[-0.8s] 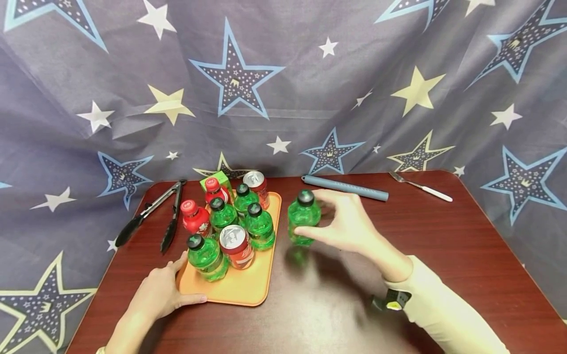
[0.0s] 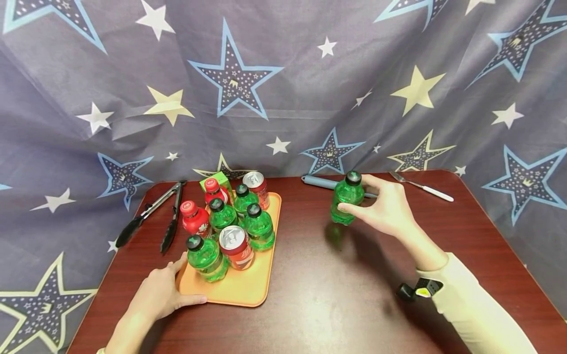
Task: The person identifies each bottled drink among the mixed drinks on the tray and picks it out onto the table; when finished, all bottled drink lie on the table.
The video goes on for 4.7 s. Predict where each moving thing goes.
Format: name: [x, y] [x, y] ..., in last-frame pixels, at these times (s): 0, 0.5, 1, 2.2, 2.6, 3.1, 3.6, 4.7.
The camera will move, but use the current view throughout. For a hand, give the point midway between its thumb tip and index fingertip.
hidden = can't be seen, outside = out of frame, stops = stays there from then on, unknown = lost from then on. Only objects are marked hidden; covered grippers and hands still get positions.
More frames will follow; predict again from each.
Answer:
right hand: [338, 195] [341, 190] [343, 188] [350, 189] [350, 188] [350, 175] [336, 157] [271, 190]

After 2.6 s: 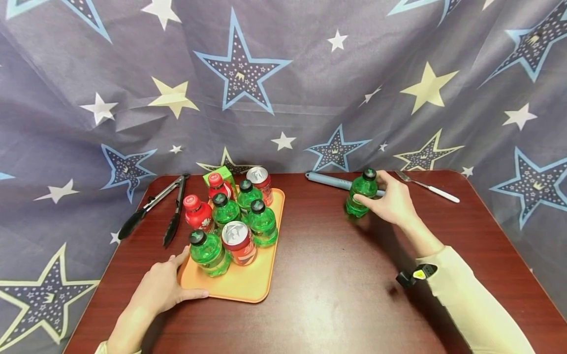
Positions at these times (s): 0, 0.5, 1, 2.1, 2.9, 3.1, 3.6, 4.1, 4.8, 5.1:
green bottle with black cap: [261, 222] [261, 222] [261, 222] [261, 222] [261, 222] [261, 222] [261, 222] [261, 222] [271, 212] [286, 205]
right hand: [355, 187] [356, 173] [343, 154] [276, 187] [256, 214] [255, 218] [253, 219] [252, 219] [261, 209] [277, 201]

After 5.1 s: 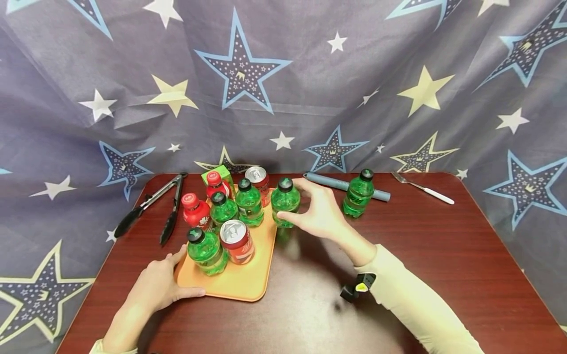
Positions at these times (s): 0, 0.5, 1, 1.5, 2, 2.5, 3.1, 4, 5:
green bottle with black cap: [285, 203] [317, 190] [358, 170] [387, 161] [406, 161] [409, 168] [400, 180] [387, 190] [384, 192]
right hand: [276, 200] [308, 186] [349, 168] [380, 157] [398, 157] [403, 162] [396, 175] [383, 186] [381, 189]

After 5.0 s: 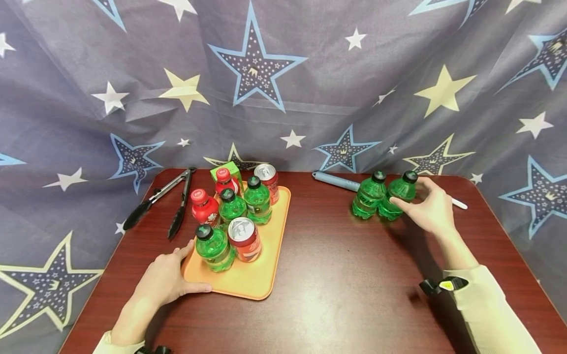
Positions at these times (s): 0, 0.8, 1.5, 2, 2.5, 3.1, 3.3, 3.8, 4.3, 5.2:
right hand: [393, 192] [393, 194] [403, 175] [393, 144] [341, 132] [263, 136] [242, 144] [210, 165] [207, 174] [215, 178]

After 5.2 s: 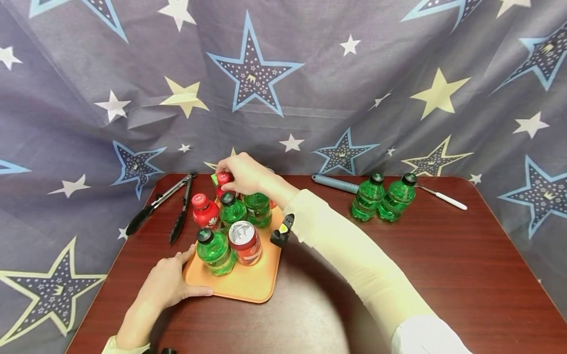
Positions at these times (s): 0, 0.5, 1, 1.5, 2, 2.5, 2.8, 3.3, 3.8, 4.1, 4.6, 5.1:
red bottle with red cap: [227, 188] [231, 173] [256, 141] [325, 113] [372, 117] [417, 117] [437, 122] [450, 144] [444, 165] [439, 178] [426, 189] [422, 196]
right hand: [215, 182] [218, 155] [248, 116] [319, 82] [373, 86] [426, 86] [449, 92] [461, 117] [455, 142] [448, 155] [432, 168] [428, 176]

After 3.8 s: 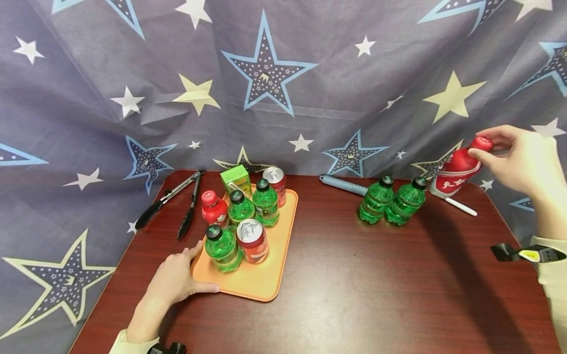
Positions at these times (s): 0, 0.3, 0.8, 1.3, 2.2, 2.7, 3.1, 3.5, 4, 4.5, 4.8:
red bottle with red cap: [459, 168] [453, 181] [440, 193] [435, 199] [433, 203] [434, 204] [439, 205] stops
right hand: [469, 145] [461, 158] [444, 171] [439, 180] [437, 184] [438, 183] [435, 163] [408, 139] [352, 142] [313, 155] [296, 163]

